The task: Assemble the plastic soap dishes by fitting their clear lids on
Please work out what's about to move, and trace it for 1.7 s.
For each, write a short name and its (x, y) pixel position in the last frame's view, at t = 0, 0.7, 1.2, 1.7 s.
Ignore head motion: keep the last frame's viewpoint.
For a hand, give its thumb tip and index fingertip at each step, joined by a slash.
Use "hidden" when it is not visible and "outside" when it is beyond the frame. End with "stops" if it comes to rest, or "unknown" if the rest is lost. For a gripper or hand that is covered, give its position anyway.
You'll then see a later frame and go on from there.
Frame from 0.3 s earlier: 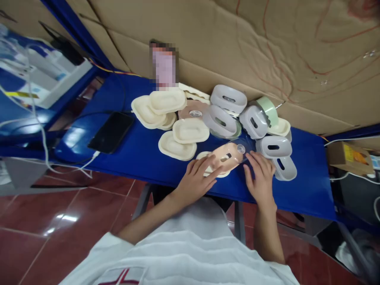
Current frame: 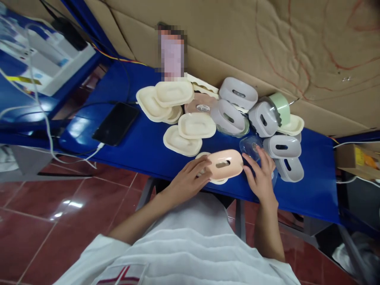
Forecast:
peach slotted soap dish: (224, 164) (215, 170) (212, 171) (215, 167)
left hand: (208, 178)/(213, 175) (202, 181)/(206, 170) (203, 182)/(210, 170) (204, 179)/(209, 169)
right hand: (244, 166)/(242, 153) (211, 187)/(208, 176) (210, 186)/(205, 175) (229, 183)/(237, 168)

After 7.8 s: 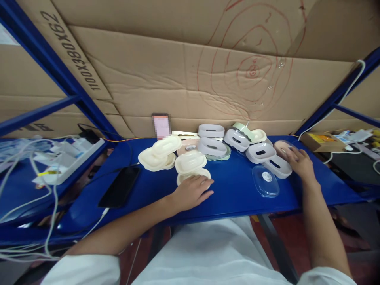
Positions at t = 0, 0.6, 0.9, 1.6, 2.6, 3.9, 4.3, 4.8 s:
clear plastic lid: (265, 181) (241, 172) (235, 168) (236, 170) stops
cream soap dish base: (194, 177) (215, 188) (219, 188) (220, 192) (223, 205) (222, 189) (220, 191) (223, 194)
grey slotted soap dish: (212, 147) (212, 147) (212, 147) (210, 145) (223, 188) (222, 176) (219, 179) (220, 182)
left hand: (211, 191)/(213, 182) (212, 200)/(220, 195) (215, 201)/(221, 180) (213, 207)/(216, 195) (216, 207)/(214, 202) (213, 191)/(216, 184) (211, 192)/(213, 190) (214, 195)/(219, 182)
right hand: (288, 153)/(291, 147) (245, 185)/(237, 173) (242, 181)/(237, 168) (216, 156)/(214, 150) (229, 209)/(226, 203) (231, 188)/(223, 180) (228, 193)/(223, 187) (246, 181)/(241, 169)

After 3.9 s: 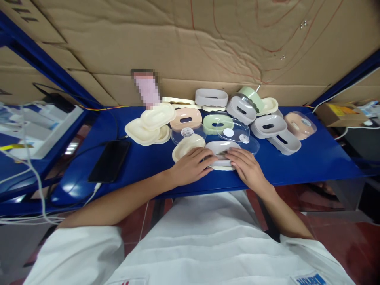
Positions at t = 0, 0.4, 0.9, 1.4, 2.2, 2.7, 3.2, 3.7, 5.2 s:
clear plastic lid: (245, 142) (245, 142) (239, 149) (219, 158) (327, 142) (310, 134) (305, 132) stops
grey slotted soap dish: (223, 153) (219, 157) (220, 160) (219, 162) (324, 147) (309, 137) (304, 135) stops
cream soap dish base: (188, 147) (188, 147) (188, 147) (188, 147) (187, 147) (189, 145) (203, 151) (210, 156) (219, 173)
clear plastic lid: (233, 131) (233, 131) (233, 131) (233, 131) (233, 131) (233, 131) (235, 143) (250, 143) (238, 142)
grey slotted soap dish: (268, 126) (268, 126) (268, 126) (268, 126) (268, 126) (268, 126) (268, 126) (268, 126) (219, 161)
left hand: (212, 168)/(216, 161) (210, 169)/(212, 166) (212, 172)/(219, 160) (213, 173)/(214, 162) (208, 159)/(205, 158) (203, 157)/(200, 158) (201, 167)/(211, 170) (209, 170)/(212, 166) (209, 175)/(210, 172)
right hand: (231, 165)/(224, 157) (228, 170)/(222, 164) (249, 158)/(244, 146) (230, 175)/(222, 160) (320, 156)/(340, 146) (306, 144)/(314, 136) (244, 153)/(241, 141) (261, 144)/(254, 135) (237, 166)/(232, 150)

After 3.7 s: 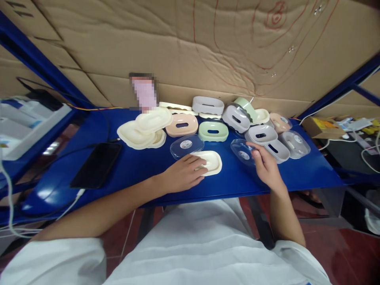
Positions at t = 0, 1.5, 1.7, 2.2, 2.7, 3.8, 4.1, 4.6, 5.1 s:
cream soap dish base: (205, 163) (214, 180) (214, 180) (213, 179) (214, 178) hidden hidden hidden hidden
clear plastic lid: (244, 151) (233, 151) (235, 151) (213, 165) (213, 164) (286, 115) (285, 114) (286, 117) (286, 117)
grey slotted soap dish: (261, 135) (213, 168) (213, 168) (213, 169) (213, 168) (284, 118) stops
grey slotted soap dish: (275, 150) (275, 150) (275, 150) (275, 150) (275, 150) (275, 150) (275, 150) (268, 153) (233, 154)
clear plastic lid: (186, 146) (186, 146) (186, 146) (186, 146) (186, 146) (186, 146) (187, 147) (205, 160) (189, 154)
left hand: (204, 177)/(206, 173) (204, 182)/(204, 179) (202, 179)/(205, 177) (206, 181)/(213, 162) (205, 179)/(213, 162) (202, 170)/(204, 166) (199, 164)/(201, 158) (200, 173)/(209, 172) (198, 158)/(193, 155)
right hand: (255, 152)/(248, 144) (231, 173)/(227, 157) (241, 164)/(240, 149) (225, 180)/(217, 166) (225, 180)/(219, 164) (283, 120)/(293, 112) (283, 122)/(295, 110) (265, 163)/(265, 154) (232, 159)/(228, 151)

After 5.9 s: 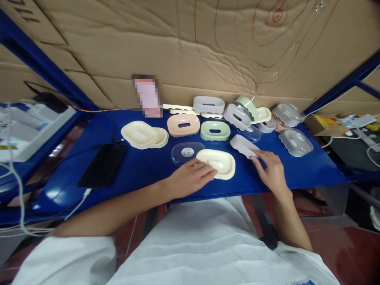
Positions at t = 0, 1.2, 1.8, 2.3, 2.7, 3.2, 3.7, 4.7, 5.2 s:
clear plastic lid: (290, 113) (290, 113) (290, 113) (290, 113) (290, 113) (290, 113) (290, 113) (297, 117) (295, 118)
grey slotted soap dish: (288, 116) (288, 116) (288, 116) (288, 116) (288, 116) (288, 116) (288, 116) (296, 118) (294, 120)
grey slotted soap dish: (245, 147) (221, 165) (218, 164) (217, 165) (214, 163) (213, 163) (224, 159) (288, 144) (288, 144)
clear plastic lid: (188, 153) (188, 153) (188, 153) (187, 151) (191, 146) (214, 158) (225, 154) (290, 141) (290, 141)
cream soap dish base: (216, 164) (219, 179) (216, 178) (216, 177) (213, 175) hidden hidden hidden hidden
left hand: (208, 176)/(215, 172) (210, 179)/(213, 168) (208, 177)/(211, 166) (188, 163)/(197, 151) (189, 155)/(192, 143) (205, 172)/(210, 160) (204, 171)/(214, 157) (202, 169)/(206, 168) (202, 170)/(205, 168)
right hand: (252, 159)/(248, 152) (229, 182)/(221, 174) (227, 181)/(218, 173) (227, 152)/(220, 143) (224, 175)/(229, 147) (223, 175)/(220, 157) (235, 169)/(234, 150) (303, 109)/(303, 116) (307, 118)/(309, 119)

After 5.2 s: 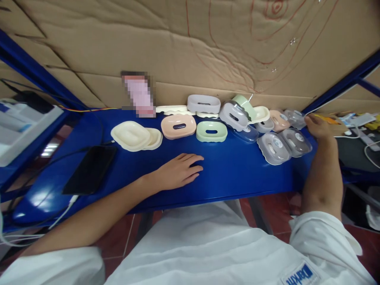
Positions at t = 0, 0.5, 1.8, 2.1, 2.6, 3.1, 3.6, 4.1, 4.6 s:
clear plastic lid: (297, 142) (297, 142) (308, 143) (312, 145) stops
grey slotted soap dish: (296, 143) (296, 143) (306, 145) (311, 148) stops
green slotted soap dish: (211, 131) (211, 131) (211, 131) (211, 131) (213, 134) (215, 140) (223, 136) (203, 152) (204, 153)
cream soap dish base: (172, 108) (172, 108) (172, 108) (172, 108) (172, 108) (174, 111) (202, 153) (203, 165) (204, 166)
left hand: (198, 173)/(201, 170) (198, 173)/(202, 171) (189, 154)/(193, 145) (193, 163)/(205, 155) (183, 146)/(187, 136) (166, 116)/(173, 109) (192, 163)/(202, 162) (196, 166)/(201, 157) (196, 166)/(201, 161)
right hand: (307, 118)/(309, 119) (306, 122)/(309, 120) (321, 141)/(325, 134) (245, 142)/(241, 136) (219, 148)/(214, 137) (218, 152)/(213, 146) (231, 142)/(227, 139) (210, 165)/(201, 157) (215, 164)/(210, 156)

